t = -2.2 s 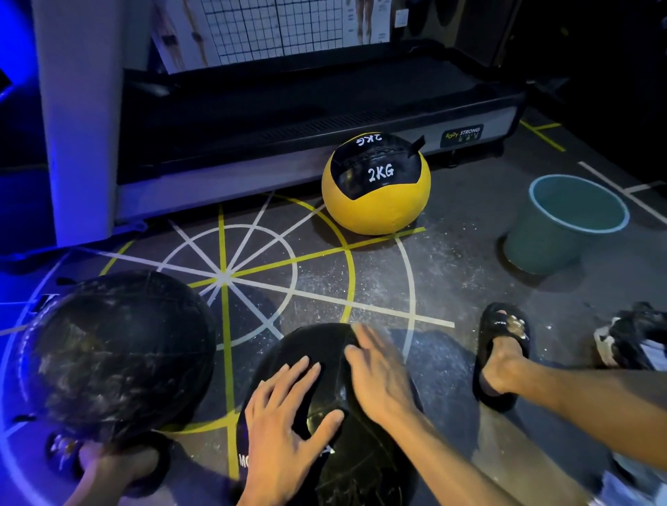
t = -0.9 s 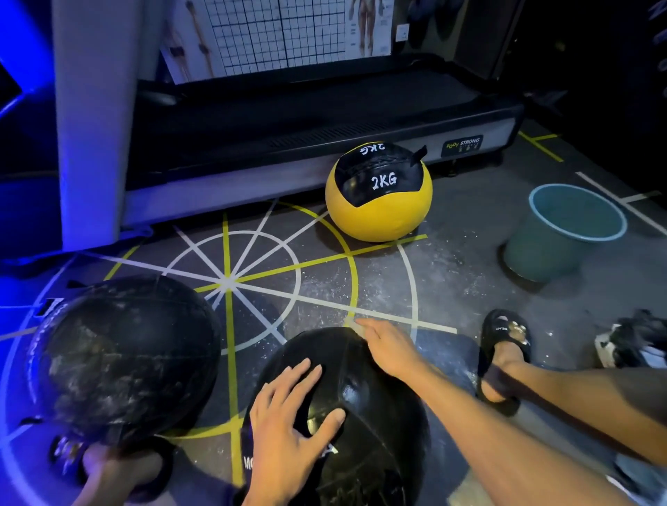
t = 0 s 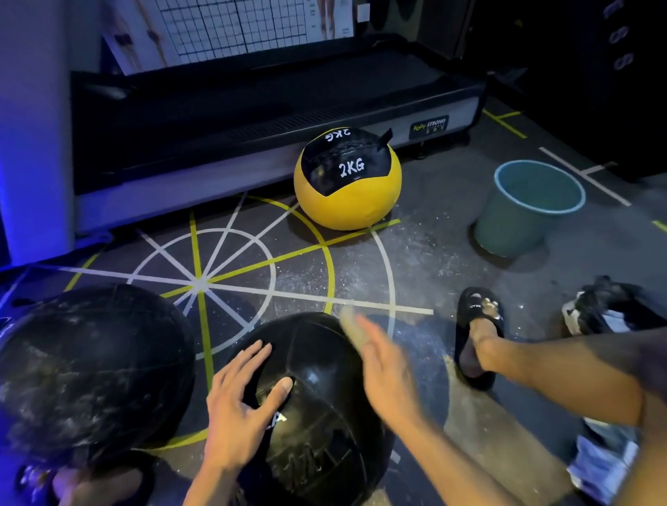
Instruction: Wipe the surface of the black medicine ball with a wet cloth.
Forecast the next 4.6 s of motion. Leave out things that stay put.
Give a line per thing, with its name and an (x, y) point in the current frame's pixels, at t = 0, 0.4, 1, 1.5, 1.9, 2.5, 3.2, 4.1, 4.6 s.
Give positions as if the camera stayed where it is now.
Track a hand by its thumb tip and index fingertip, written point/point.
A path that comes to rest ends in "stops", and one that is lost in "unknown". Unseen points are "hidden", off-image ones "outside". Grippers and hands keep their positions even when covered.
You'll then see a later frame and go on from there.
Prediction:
black 3KG medicine ball: (307, 411) (307, 407) (302, 397) (306, 394) (311, 386) (311, 384) (303, 381) (299, 367) (299, 364)
small grey-beige cloth: (352, 327) (357, 328) (350, 338) (347, 351) (369, 352) (391, 383) (386, 370) (365, 335) (346, 346)
left hand: (288, 381)/(272, 344) (282, 379)/(266, 343) (272, 371)/(260, 338) (282, 342)/(271, 316) (288, 324)/(277, 304) (287, 316)/(274, 298) (317, 368)/(297, 330) (310, 333)/(294, 302) (314, 325)/(297, 296)
right hand: (365, 339)/(352, 310) (363, 336)/(355, 315) (355, 360)/(349, 330) (354, 384)/(346, 349) (371, 390)/(370, 354) (394, 384)/(395, 356) (388, 371)/(383, 343) (359, 364)/(357, 319) (348, 394)/(341, 343)

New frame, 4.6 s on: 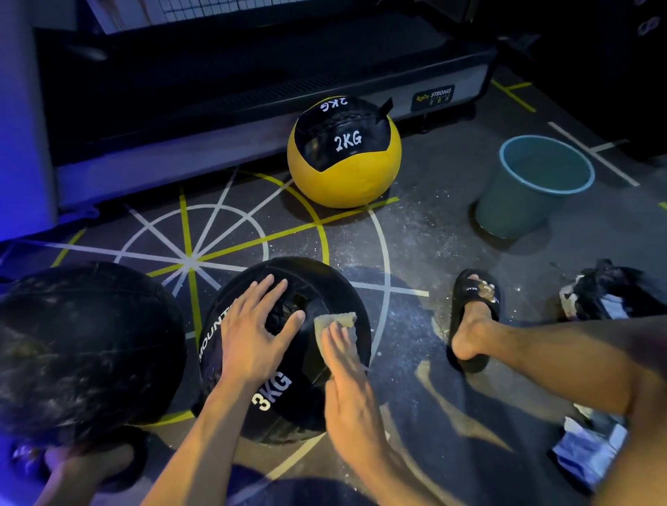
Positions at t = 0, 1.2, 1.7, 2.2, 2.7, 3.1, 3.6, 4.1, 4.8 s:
black 3KG medicine ball: (286, 349) (302, 333) (300, 329) (302, 326) (303, 324) (303, 325) (300, 326) (294, 327) (294, 334)
small grey-beige cloth: (335, 332) (380, 322) (362, 319) (356, 322) (359, 333) (366, 309) (343, 291) (321, 312) (318, 287)
left hand: (301, 310)/(285, 279) (313, 313)/(291, 267) (309, 303)/(287, 260) (312, 293)/(290, 253) (315, 287)/(291, 251) (316, 285)/(289, 252) (309, 289)/(284, 255) (304, 293)/(281, 258) (259, 279)/(284, 270)
right hand: (336, 380)/(329, 329) (385, 334)/(383, 301) (363, 354)/(363, 305) (364, 365)/(353, 316) (356, 372)/(358, 324) (357, 336)/(363, 291) (337, 320)/(333, 279) (325, 352)/(304, 317) (328, 301)/(309, 285)

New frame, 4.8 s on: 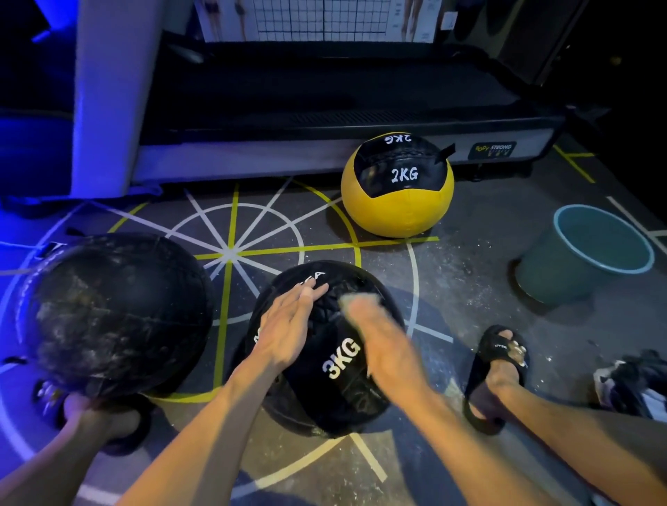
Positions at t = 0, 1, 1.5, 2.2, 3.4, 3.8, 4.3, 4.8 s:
black 3KG medicine ball: (325, 346) (327, 350) (330, 340) (329, 342) (328, 392) (329, 395) (330, 396) (340, 396)
small grey-beige cloth: (357, 307) (376, 318) (294, 407) (312, 378) (399, 305) (398, 330) (403, 321) (382, 299)
left hand: (306, 286)/(328, 283) (293, 335)/(289, 310) (284, 322)/(293, 302) (279, 356)/(262, 329) (254, 404)/(266, 388) (283, 404)/(275, 374) (284, 397)/(276, 380) (297, 398)/(297, 385)
right hand: (364, 322)/(349, 303) (388, 313)/(377, 291) (321, 407)/(297, 392) (327, 409)/(298, 397) (411, 307)/(404, 301) (408, 346)/(402, 341) (407, 333)/(399, 316) (391, 306)/(376, 310)

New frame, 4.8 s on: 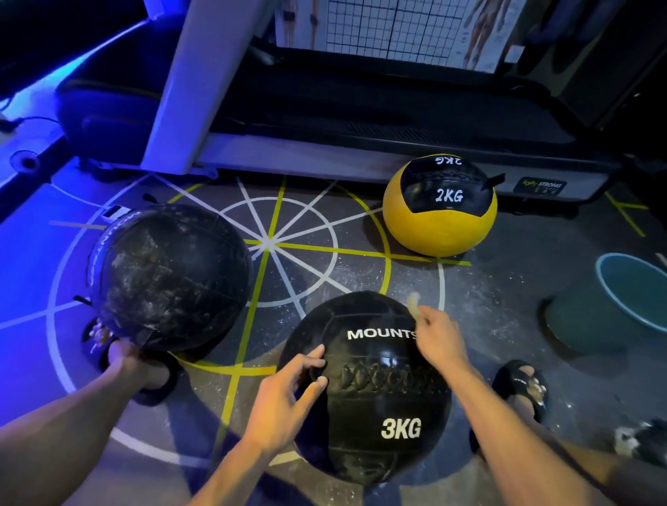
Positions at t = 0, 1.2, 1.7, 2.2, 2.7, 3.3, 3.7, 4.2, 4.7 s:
black 3KG medicine ball: (365, 387) (379, 391) (379, 393) (373, 388) (379, 389) (381, 390) (381, 386) (387, 371) (392, 359)
small grey-beige cloth: (415, 307) (376, 291) (361, 298) (309, 356) (349, 330) (335, 328) (340, 345) (403, 352) (371, 370)
left hand: (325, 380)/(326, 368) (341, 389)/(352, 381) (354, 398)/(362, 364) (353, 392)/(362, 357) (358, 399)/(351, 367) (355, 406)/(343, 372) (354, 390)/(342, 362) (360, 353)/(341, 324) (368, 329)/(365, 294)
right hand: (422, 316)/(407, 317) (391, 292)/(378, 290) (376, 298)/(361, 294) (321, 344)/(307, 350) (377, 330)/(352, 316) (345, 336)/(330, 326) (357, 344)/(337, 337) (425, 390)/(400, 363) (377, 410)/(360, 371)

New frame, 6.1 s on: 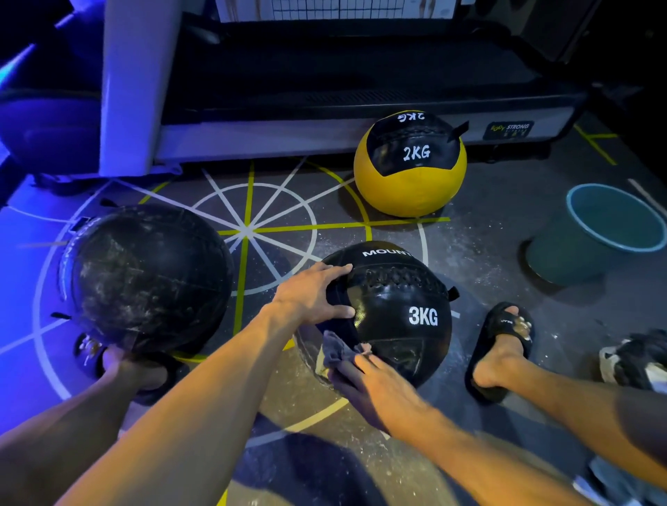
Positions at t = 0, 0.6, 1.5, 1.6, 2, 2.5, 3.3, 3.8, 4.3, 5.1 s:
black 3KG medicine ball: (373, 318) (375, 314) (374, 319) (372, 317) (368, 318) (359, 318) (344, 324) (341, 325) (339, 329) (338, 329)
small grey-beige cloth: (337, 355) (319, 352) (318, 359) (346, 368) (363, 342) (355, 340) (353, 327) (356, 314) (344, 322) (380, 297)
left hand: (353, 311)/(350, 262) (357, 304)/(353, 259) (356, 308)/(352, 261) (354, 307)/(350, 260) (344, 304)/(341, 259) (325, 313)/(311, 270) (328, 315)/(315, 269) (326, 322)/(310, 278) (326, 328)/(312, 283) (333, 327)/(316, 283)
right hand: (341, 386)/(332, 371) (335, 382)/(336, 381) (333, 389)/(320, 374) (379, 408)/(357, 388) (387, 385)/(359, 339) (379, 370)/(359, 338) (362, 369)/(354, 330) (361, 350)/(351, 317) (361, 347)/(340, 324) (391, 307)/(387, 308)

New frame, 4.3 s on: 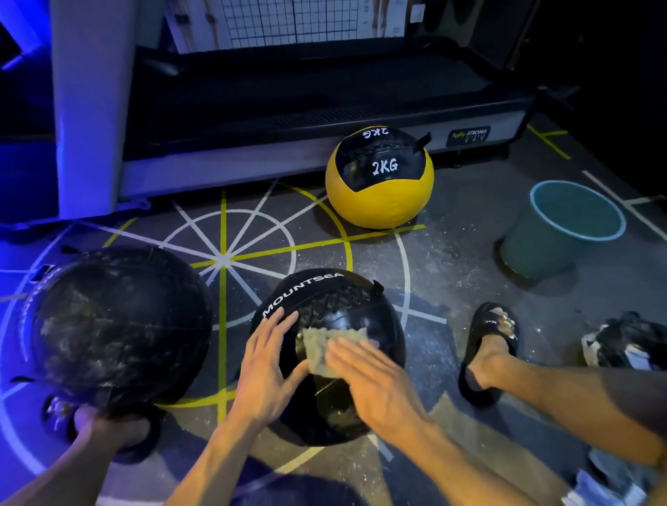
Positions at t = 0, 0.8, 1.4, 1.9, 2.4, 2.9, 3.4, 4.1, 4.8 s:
black 3KG medicine ball: (326, 357) (326, 358) (327, 362) (326, 364) (325, 361) (332, 339) (337, 327) (331, 326) (331, 326)
small grey-beige cloth: (330, 349) (364, 317) (353, 313) (316, 315) (320, 334) (394, 300) (360, 324) (361, 339) (311, 359)
left hand: (313, 359)/(294, 312) (319, 357)/(298, 312) (316, 369)/(294, 322) (313, 374)/(283, 324) (313, 361)/(282, 313) (324, 318)/(298, 278) (329, 294)/(303, 263) (318, 295)/(292, 266) (317, 296)/(293, 267)
right hand: (351, 373)/(327, 353) (376, 327)/(373, 328) (360, 319)/(357, 314) (327, 315)/(325, 324) (332, 348)/(311, 340) (399, 312)/(396, 296) (375, 352)/(365, 322) (380, 351)/(376, 324) (318, 386)/(309, 370)

